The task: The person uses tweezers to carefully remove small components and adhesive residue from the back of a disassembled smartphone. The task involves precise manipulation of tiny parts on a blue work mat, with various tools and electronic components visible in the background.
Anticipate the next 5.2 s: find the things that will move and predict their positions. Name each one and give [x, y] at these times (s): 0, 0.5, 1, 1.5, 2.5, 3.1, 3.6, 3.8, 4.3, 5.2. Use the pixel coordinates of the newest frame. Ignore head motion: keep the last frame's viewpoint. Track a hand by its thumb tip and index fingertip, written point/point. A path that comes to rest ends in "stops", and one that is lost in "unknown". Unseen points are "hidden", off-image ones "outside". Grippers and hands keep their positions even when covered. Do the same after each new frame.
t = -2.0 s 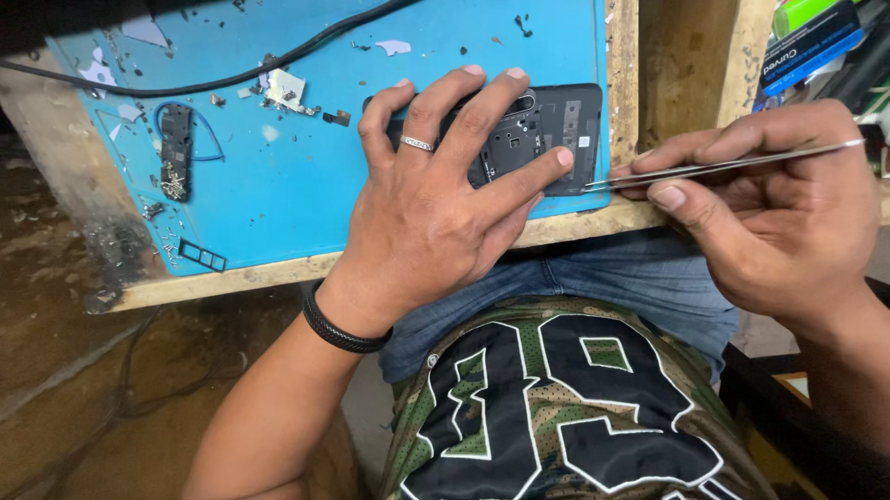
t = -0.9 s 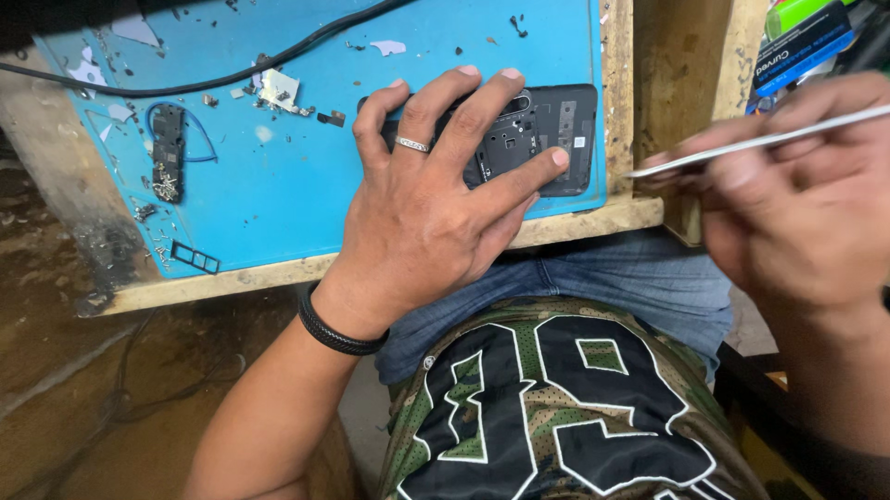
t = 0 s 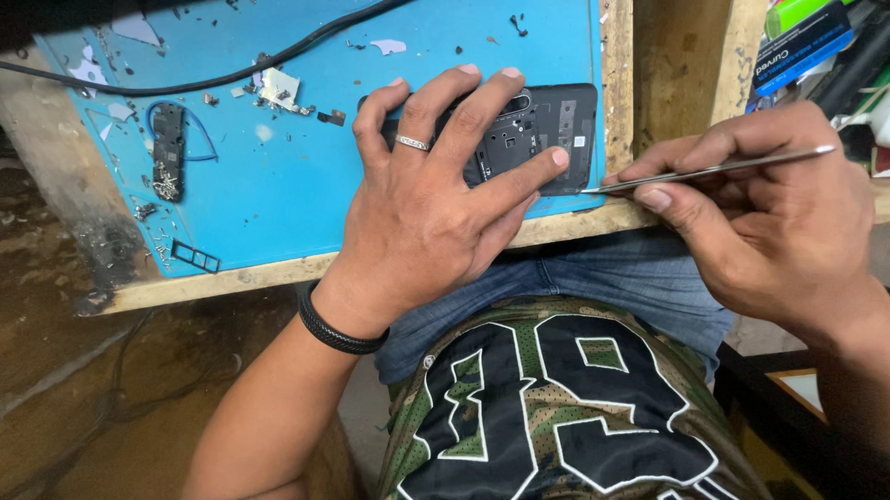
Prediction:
metal curved tweezers: [709, 169] [716, 153] [722, 169] [748, 171] [762, 231] [678, 225] [664, 228] [682, 228] [672, 228] [675, 212]
left hand: [522, 198]/[553, 167] [521, 201]/[552, 166] [523, 202]/[554, 167] [520, 202]/[550, 167] [524, 199]/[551, 149] [543, 195]/[555, 148] stops
right hand: [657, 188]/[710, 146] [661, 174]/[718, 130] [671, 185]/[727, 145] [684, 180]/[743, 153] [693, 196]/[736, 191] [616, 196]/[667, 193] [613, 190]/[656, 199] [625, 187]/[670, 194] [621, 190]/[663, 199] [626, 181]/[684, 185]

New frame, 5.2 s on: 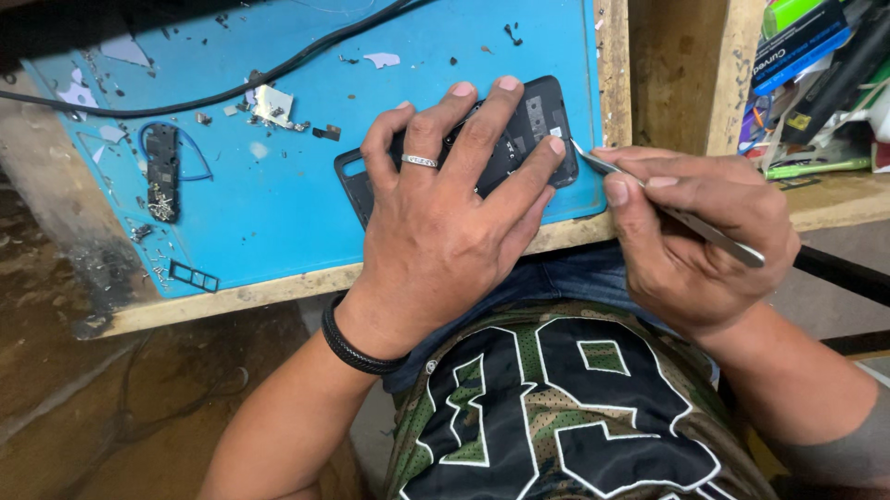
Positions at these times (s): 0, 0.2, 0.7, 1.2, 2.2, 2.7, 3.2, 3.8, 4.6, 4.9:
metal curved tweezers: [669, 208] [664, 206] [666, 207] [669, 211] [670, 203] [671, 204] [759, 220] [667, 361] [685, 205] [643, 230]
left hand: [534, 198]/[548, 153] [541, 196]/[549, 151] [542, 197]/[546, 154] [542, 197]/[547, 154] [543, 199]/[557, 149] [544, 196]/[559, 147] [540, 204]/[539, 143] [534, 339]/[512, 330] [496, 363]/[487, 371] [361, 299]/[348, 288]
right hand: [619, 178]/[676, 181] [615, 174]/[665, 180] [615, 174]/[670, 176] [619, 177]/[674, 176] [622, 173]/[674, 173] [625, 174]/[682, 172] [702, 203]/[778, 197] [613, 364]/[657, 350] [684, 218]/[679, 211] [610, 234]/[632, 220]

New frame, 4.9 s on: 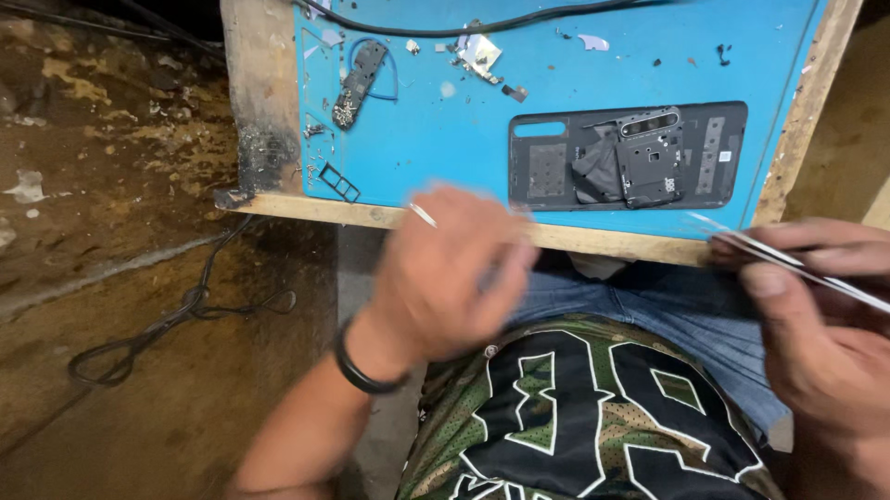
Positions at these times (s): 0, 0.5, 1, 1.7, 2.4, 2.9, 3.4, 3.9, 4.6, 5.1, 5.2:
metal curved tweezers: [804, 269] [613, 240] [597, 218] [594, 223] [594, 231] [619, 221] [623, 218] [624, 205] [633, 194] stops
black phone back cover: [624, 157] [629, 157] [634, 155] [639, 157] stops
left hand: [523, 248]/[522, 232] [506, 190]/[514, 148] [505, 185]/[511, 153] [505, 186]/[510, 151] [505, 185]/[508, 156] [505, 187]/[510, 151] [504, 188]/[507, 159] [504, 188]/[506, 156] [500, 189]/[508, 156] stops
right hand: [765, 265]/[793, 258] [570, 237]/[604, 214] [556, 213]/[587, 187] [559, 216]/[597, 197] [563, 225]/[591, 207] [577, 218]/[620, 191] [584, 218]/[618, 196] [589, 210]/[614, 188] [598, 203]/[633, 175] stops

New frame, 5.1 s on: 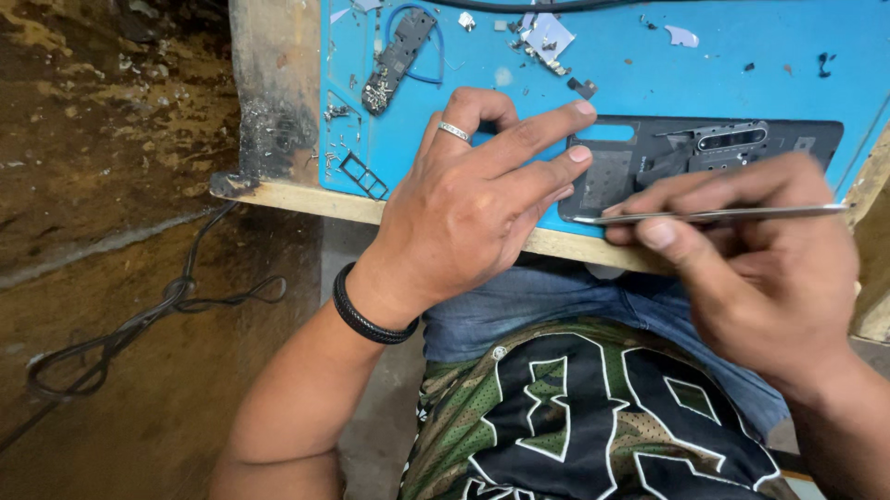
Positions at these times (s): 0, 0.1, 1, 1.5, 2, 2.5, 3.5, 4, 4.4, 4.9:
metal curved tweezers: [709, 215] [718, 218] [688, 224] [700, 231] [702, 233] [718, 257] [712, 252] [711, 252] [711, 251] [697, 245]
right hand: [664, 222]/[711, 197] [667, 219]/[716, 193] [648, 219]/[691, 203] [648, 232]/[695, 209] [659, 226]/[710, 210] [666, 247]/[720, 228] [662, 240]/[709, 228] [659, 238]/[709, 226] [659, 235]/[708, 224] [653, 235]/[699, 229]

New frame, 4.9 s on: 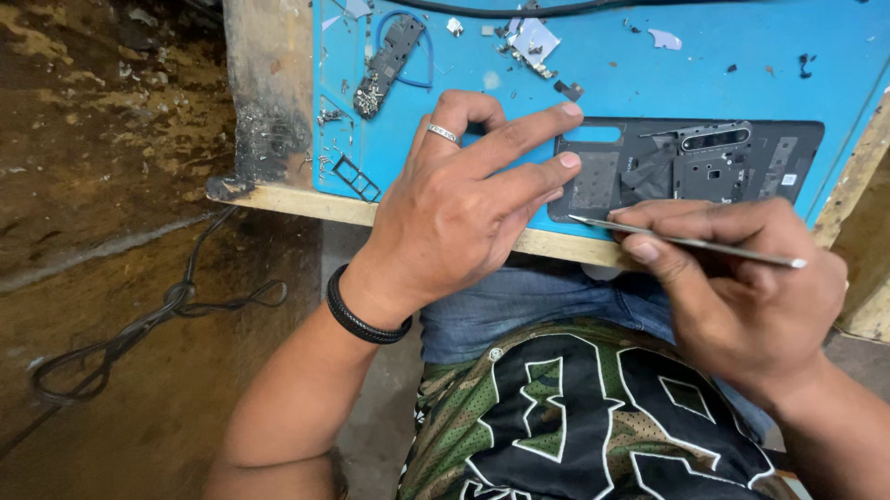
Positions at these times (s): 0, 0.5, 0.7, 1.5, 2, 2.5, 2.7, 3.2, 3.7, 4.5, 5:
metal curved tweezers: [687, 242] [692, 242] [675, 243] [686, 243] [691, 241] [705, 237] [696, 241] [698, 242] [679, 256] [737, 256] [684, 304]
left hand: [550, 196]/[562, 170] [544, 195]/[562, 168] [547, 195]/[566, 165] [549, 195]/[564, 168] [549, 195]/[568, 165] [549, 197]/[564, 166] [549, 195]/[568, 165] [547, 196]/[566, 166] [550, 196]/[565, 169] [552, 197]/[568, 164] [580, 246]/[590, 211]
right hand: [644, 233]/[688, 225] [646, 232]/[687, 222] [632, 235]/[674, 223] [641, 231]/[686, 220] [644, 231]/[687, 223] [658, 235]/[702, 212] [647, 233]/[693, 213] [653, 236]/[699, 218] [623, 241]/[672, 231] [689, 243]/[753, 226] [642, 292]/[682, 280]

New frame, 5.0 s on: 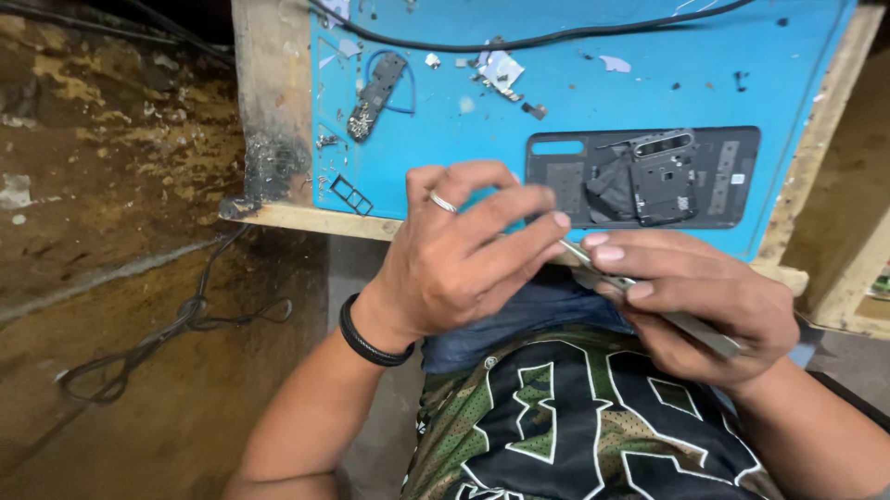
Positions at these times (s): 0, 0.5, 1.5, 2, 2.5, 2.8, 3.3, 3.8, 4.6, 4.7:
metal curved tweezers: [649, 300] [720, 234] [625, 127] [623, 150] [617, 145] [617, 139] [652, 102] [615, 139] stops
black phone back cover: [641, 178] [641, 178] [615, 172] stops
left hand: [554, 250]/[558, 217] [508, 161]/[479, 174] [526, 196]/[512, 158] stops
right hand: [614, 291]/[645, 278] [685, 231]/[740, 214] [593, 142]/[594, 121] [590, 159]/[593, 147] [585, 158]/[589, 142] [583, 149]/[590, 127] [595, 117]/[628, 99] [580, 150]/[586, 124] [586, 147]/[590, 122] [584, 155]/[588, 130]

